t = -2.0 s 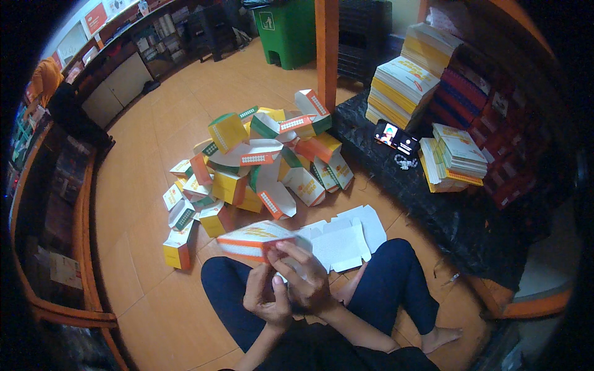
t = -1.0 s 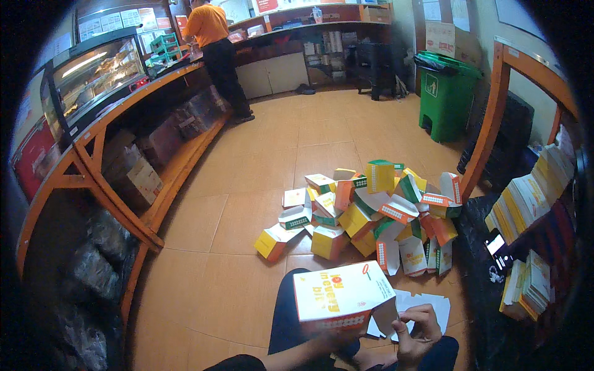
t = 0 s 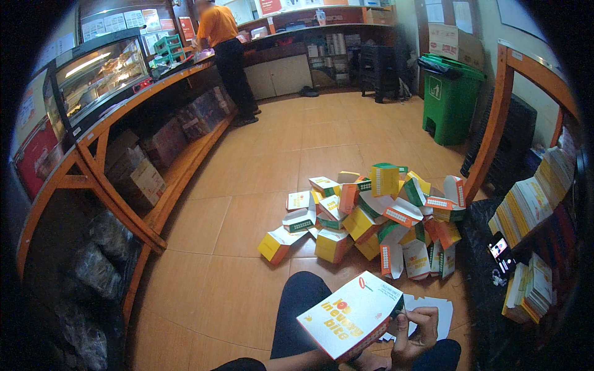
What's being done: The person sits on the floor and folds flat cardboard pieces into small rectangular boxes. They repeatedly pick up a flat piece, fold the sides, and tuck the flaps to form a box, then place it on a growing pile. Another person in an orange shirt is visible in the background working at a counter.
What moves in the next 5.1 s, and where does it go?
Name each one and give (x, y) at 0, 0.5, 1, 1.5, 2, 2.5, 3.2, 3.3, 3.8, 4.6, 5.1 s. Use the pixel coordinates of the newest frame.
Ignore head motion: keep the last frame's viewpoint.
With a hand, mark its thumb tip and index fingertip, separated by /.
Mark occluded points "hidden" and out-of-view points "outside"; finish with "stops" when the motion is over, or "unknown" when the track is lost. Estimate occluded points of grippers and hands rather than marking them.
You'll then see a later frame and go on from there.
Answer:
printed cardboard food box: (351, 315) (353, 317) (353, 311) (354, 303) (357, 304) (342, 301) (381, 289) (383, 289) (392, 317) (377, 320) (362, 330)
left hand: (385, 335)/(385, 314) (383, 335)/(383, 313) (383, 335)/(383, 313) (381, 330)/(378, 309) (383, 334)/(386, 309) (373, 320)/(377, 305) (378, 310)/(380, 299) (377, 310)/(381, 301) (365, 333)/(377, 311) (369, 302)/(368, 286) (359, 311)/(365, 310)
right hand: (400, 315)/(406, 315) (399, 315)/(403, 317) (397, 317)/(400, 317) (375, 312)/(403, 291) (407, 318)/(414, 299) (390, 321)/(398, 303) (388, 324)/(395, 312) (398, 320)/(406, 304) (414, 305)/(417, 295) (395, 322)/(395, 319) (379, 331)/(389, 311)

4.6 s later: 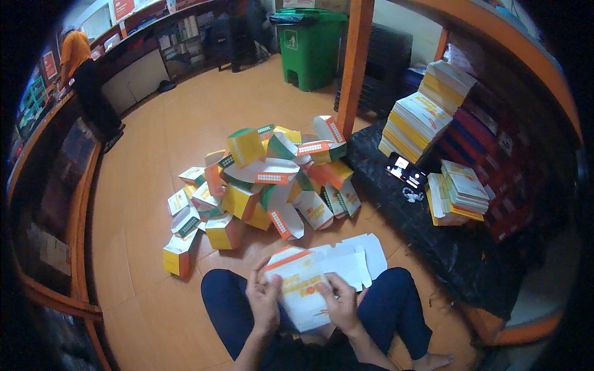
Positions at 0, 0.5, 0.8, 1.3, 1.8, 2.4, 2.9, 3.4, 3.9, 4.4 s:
printed cardboard food box: (302, 288) (293, 304) (272, 207) (250, 161) stops
printed cardboard food box: (342, 262) (342, 262) (342, 262) (342, 262) (342, 262) (328, 271) (321, 268) (326, 259) (342, 252) (406, 271)
left hand: (279, 277)/(270, 261) (274, 290)/(280, 287) (234, 279)/(234, 253) (254, 284)/(259, 276) (267, 286)/(271, 280) (268, 291)/(272, 283) (288, 269)/(280, 256) (286, 271)/(278, 255) (280, 264)/(278, 254) (279, 268)/(273, 258)
right hand: (318, 284)/(316, 280) (308, 299)/(304, 277) (298, 205)/(301, 189) (302, 267)/(297, 249) (303, 268)/(301, 251) (303, 264)/(301, 248) (306, 266)/(300, 248) (308, 267)/(305, 260) (309, 261)/(308, 252) (293, 277)/(289, 266)

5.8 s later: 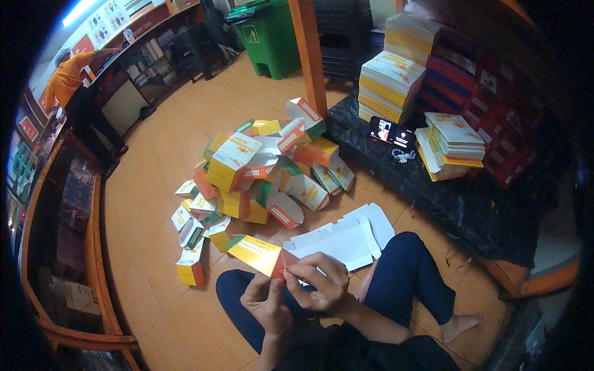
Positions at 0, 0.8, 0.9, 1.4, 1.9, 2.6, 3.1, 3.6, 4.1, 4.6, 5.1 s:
printed cardboard food box: (265, 260) (261, 249) (261, 246) (253, 260) (260, 253) (255, 248) (250, 254) (242, 270) (255, 263) (280, 260) (276, 248)
left hand: (278, 280)/(276, 278) (326, 284)/(301, 241) (310, 272)/(292, 244) (280, 261)/(271, 255) (288, 262)/(283, 252) (293, 265)/(268, 252) (320, 271)/(308, 263) (296, 271)/(293, 266) (296, 268)/(298, 262) (264, 263)/(272, 253) (289, 266)/(286, 257)
right hand: (287, 273)/(291, 268) (306, 248)/(308, 220) (308, 244)/(309, 219) (290, 265)/(283, 255) (293, 259)/(293, 256) (305, 248)/(315, 247) (316, 247)/(308, 236) (302, 268)/(280, 259) (304, 267)/(301, 262) (317, 247)/(322, 238) (313, 262)/(317, 257)

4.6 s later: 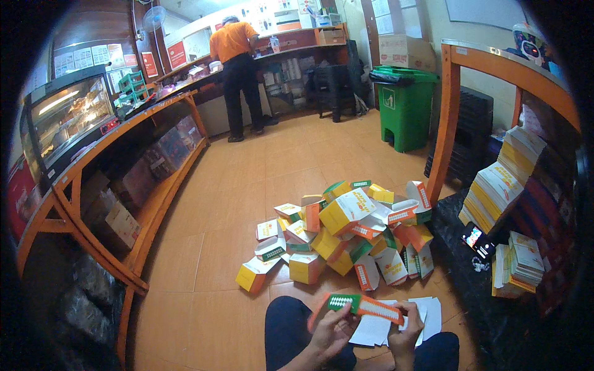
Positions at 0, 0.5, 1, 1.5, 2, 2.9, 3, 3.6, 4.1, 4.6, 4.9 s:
printed cardboard food box: (355, 310) (362, 299) (350, 298) (347, 299) (340, 286) (318, 310) (317, 311) (321, 312) (329, 313) (343, 316) (337, 322)
left hand: (343, 306)/(351, 301) (365, 317)/(366, 309) (364, 321)/(360, 316) (361, 321)/(356, 316) (313, 295)/(317, 288) (349, 315)/(343, 306) (349, 316)/(342, 306) (338, 324)/(335, 311) (339, 321)/(338, 307) (360, 325)/(363, 312) (350, 326)/(349, 315)
right hand: (389, 313)/(397, 307) (385, 321)/(391, 319) (369, 331)/(377, 321) (365, 323)/(370, 313) (356, 324)/(374, 297) (382, 318)/(388, 314) (381, 318)/(387, 316) (362, 326)/(366, 321) (359, 323)/(365, 302) (384, 316)/(388, 301) (387, 315)/(393, 301)

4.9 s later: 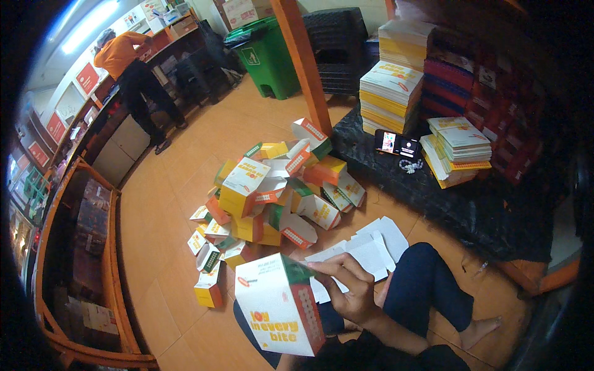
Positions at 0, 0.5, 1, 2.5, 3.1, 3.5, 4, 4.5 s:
printed cardboard food box: (278, 304) (286, 290) (286, 270) (307, 278) (295, 300) (241, 180) (241, 190) (241, 190)
printed cardboard food box: (356, 255) (356, 255) (356, 255) (356, 255) (356, 255) (356, 255) (342, 267) (340, 271)
left hand: (301, 298)/(294, 288) (307, 289)/(310, 280) (295, 287)/(290, 275) (293, 281)/(279, 264) (271, 294)/(264, 272) (266, 291)/(271, 280) (300, 287)/(305, 282) (304, 280)/(299, 273)
right hand: (320, 277)/(313, 262) (319, 280)/(312, 270) (315, 293)/(308, 283) (327, 276)/(326, 271) (305, 281)/(296, 266) (290, 203)/(292, 192) (331, 271)/(324, 253) (331, 267)/(326, 260)

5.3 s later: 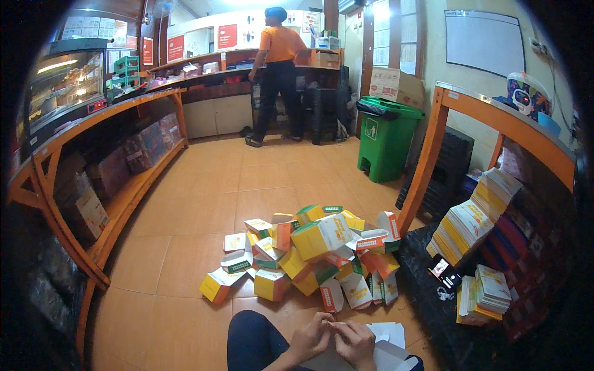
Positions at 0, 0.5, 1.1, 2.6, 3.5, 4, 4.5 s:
printed cardboard food box: (376, 352) (323, 314) (333, 312) (304, 314) (316, 306) (319, 306) (326, 309)
left hand: (330, 329)/(329, 317) (341, 329)/(337, 318) (338, 334)/(336, 331) (322, 329)/(315, 314) (332, 325)/(333, 317) (334, 327)/(335, 322) (333, 330)/(334, 326)
right hand: (338, 334)/(334, 324) (351, 328)/(352, 319) (355, 329)/(359, 328) (339, 333)/(338, 320) (343, 324)/(346, 321) (341, 325)/(346, 325) (340, 328)/(344, 329)

